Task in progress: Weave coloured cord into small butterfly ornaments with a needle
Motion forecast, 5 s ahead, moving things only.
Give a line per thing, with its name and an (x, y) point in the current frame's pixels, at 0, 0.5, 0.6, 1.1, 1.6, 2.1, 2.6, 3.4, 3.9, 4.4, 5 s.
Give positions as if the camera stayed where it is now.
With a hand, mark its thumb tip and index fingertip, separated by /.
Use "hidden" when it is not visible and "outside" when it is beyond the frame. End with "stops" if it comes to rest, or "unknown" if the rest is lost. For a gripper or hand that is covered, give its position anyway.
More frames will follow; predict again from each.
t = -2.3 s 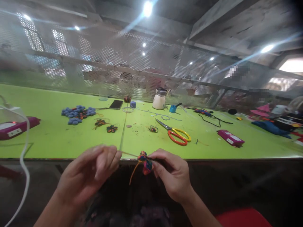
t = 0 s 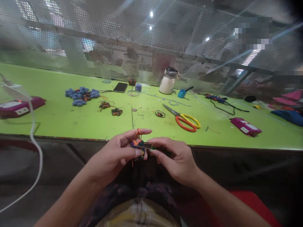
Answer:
multicoloured crocheted ornament: (138, 149) (139, 147) (139, 145) (137, 146) (142, 149) (143, 150) (143, 152) (143, 149) (141, 144) (144, 143) (146, 154)
green-handled crochet hook: (154, 148) (162, 149) (162, 149) (156, 151) (165, 152) (170, 152) (165, 154) (170, 154) (159, 153) (158, 145) (154, 153)
left hand: (146, 152)/(152, 131) (149, 151)/(151, 130) (149, 151)/(150, 131) (146, 153)/(151, 133) (147, 160)/(155, 137) (149, 162)/(157, 139) (149, 163)/(157, 139) (150, 159)/(157, 140) (150, 150)/(150, 136) (149, 148)/(147, 135) (144, 155)/(141, 143)
right hand: (153, 152)/(147, 144) (158, 152)/(152, 151) (156, 152)/(151, 151) (153, 153)/(149, 153) (160, 154)/(155, 154) (166, 152)/(161, 155) (170, 154)/(161, 158) (168, 156)/(163, 159) (158, 155)/(152, 152) (156, 148)/(149, 140) (154, 158)/(147, 149)

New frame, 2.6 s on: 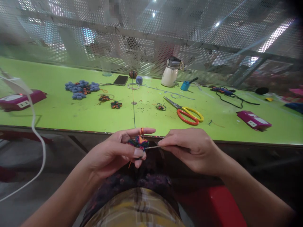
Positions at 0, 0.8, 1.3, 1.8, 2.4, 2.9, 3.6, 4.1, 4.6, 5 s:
multicoloured crocheted ornament: (139, 144) (139, 141) (138, 137) (141, 136) (142, 146) (142, 150) (144, 148) (150, 151) (144, 152) (142, 140)
green-handled crochet hook: (161, 146) (168, 146) (157, 146) (156, 138) (151, 145) (153, 148) (152, 148) (163, 152) (155, 146) (150, 142)
left hand: (144, 155)/(155, 132) (146, 151)/(155, 133) (146, 142)/(148, 128) (146, 141)/(145, 127) (140, 147)/(138, 135) (150, 151)/(134, 118) (145, 150)/(143, 116) (146, 151)/(136, 109) (139, 136)/(135, 149) (142, 137)/(143, 121)
right hand: (167, 146)/(158, 150) (165, 149)/(160, 152) (155, 148)/(149, 145) (153, 141)/(146, 133) (151, 151)/(143, 141) (152, 154)/(148, 143) (154, 154)/(148, 146) (163, 160)/(156, 153) (162, 162)/(147, 156) (154, 147)/(142, 139)

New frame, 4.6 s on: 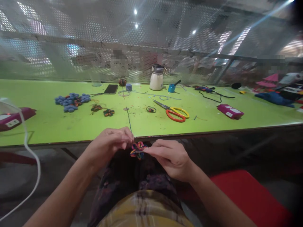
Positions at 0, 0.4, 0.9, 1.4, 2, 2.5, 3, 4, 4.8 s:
multicoloured crocheted ornament: (138, 150) (135, 140) (131, 140) (130, 142) (132, 141) (131, 142) (128, 143) (130, 140) (130, 135)
green-handled crochet hook: (147, 143) (142, 141) (137, 138) (134, 140) (137, 139) (146, 140) (148, 144) (153, 125) (158, 118)
left hand: (132, 137)/(129, 148) (135, 137)/(135, 123) (136, 141)/(135, 126) (132, 140)/(131, 125) (133, 141)/(136, 126) (137, 141)/(136, 127) (133, 142)/(133, 137) (138, 140)/(134, 123) (134, 135)/(137, 138)
right hand: (154, 156)/(141, 153) (146, 145)/(135, 139) (138, 141)/(134, 139) (135, 144)/(132, 142) (136, 139)/(136, 138) (148, 144)/(142, 142) (150, 147)/(143, 147) (151, 126)/(150, 125) (147, 105)/(155, 115)

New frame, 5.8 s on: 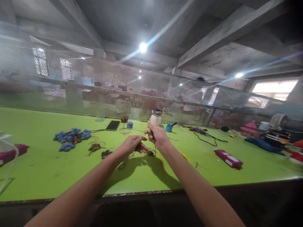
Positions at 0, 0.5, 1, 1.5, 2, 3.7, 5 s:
multicoloured crocheted ornament: (139, 148) (123, 146) (125, 144) (130, 153) hidden (136, 160) (108, 174)
green-handled crochet hook: (152, 134) (152, 138) (140, 138) hidden hidden (140, 139) (140, 139)
multicoloured yarn ball: (124, 119) (124, 119) (124, 119) (124, 119) (124, 119) (133, 129) (151, 120)
left hand: (145, 137)/(148, 141) (133, 137)/(135, 138) (130, 132)/(135, 133) (134, 144)/(134, 133) (139, 150)/(144, 134) (132, 135)/(138, 132) (111, 178)/(114, 178)
right hand: (147, 121)/(147, 129) (146, 136)/(145, 136) (135, 129)/(136, 128) (133, 135)/(132, 139) (134, 133)/(133, 134) (137, 139)/(139, 140) (150, 119)/(149, 118)

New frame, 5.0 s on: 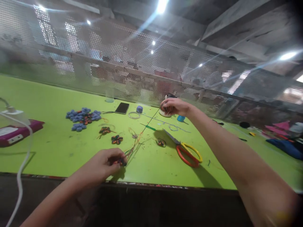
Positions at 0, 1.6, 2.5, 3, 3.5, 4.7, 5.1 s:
multicoloured crocheted ornament: (118, 161) (105, 156) (129, 177) (124, 178) (128, 173) (136, 172) (140, 173)
multicoloured yarn ball: (166, 108) (112, 120) stops
left hand: (121, 166)/(124, 166) (108, 160)/(118, 144) (130, 178)/(142, 154) (124, 181)/(122, 180) (125, 180)/(118, 184) (144, 162)/(140, 168) (147, 162)/(144, 169)
right hand: (164, 106)/(162, 105) (163, 113)/(162, 108) (158, 125)/(156, 126) (166, 118)/(167, 119) (165, 126)/(163, 123) (146, 173)/(140, 177) (149, 167)/(144, 170)

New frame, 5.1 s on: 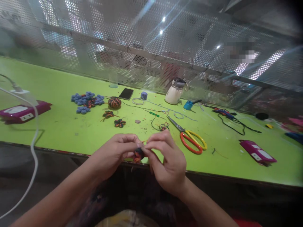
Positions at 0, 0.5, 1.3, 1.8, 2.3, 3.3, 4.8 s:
multicoloured crocheted ornament: (139, 154) (147, 146) (147, 146) (149, 136) (148, 139) (148, 131) (146, 135)
left hand: (147, 144)/(143, 150) (149, 141)/(146, 146) (150, 145)/(150, 138) (154, 132)/(149, 132) (154, 131)/(149, 134) (150, 131)/(151, 127) (151, 130)/(151, 131)
right hand: (148, 149)/(143, 151) (149, 140)/(147, 140) (149, 148)/(153, 142) (149, 136)/(153, 137) (149, 136)/(148, 137) (151, 127)/(152, 131) (150, 134)/(150, 133)

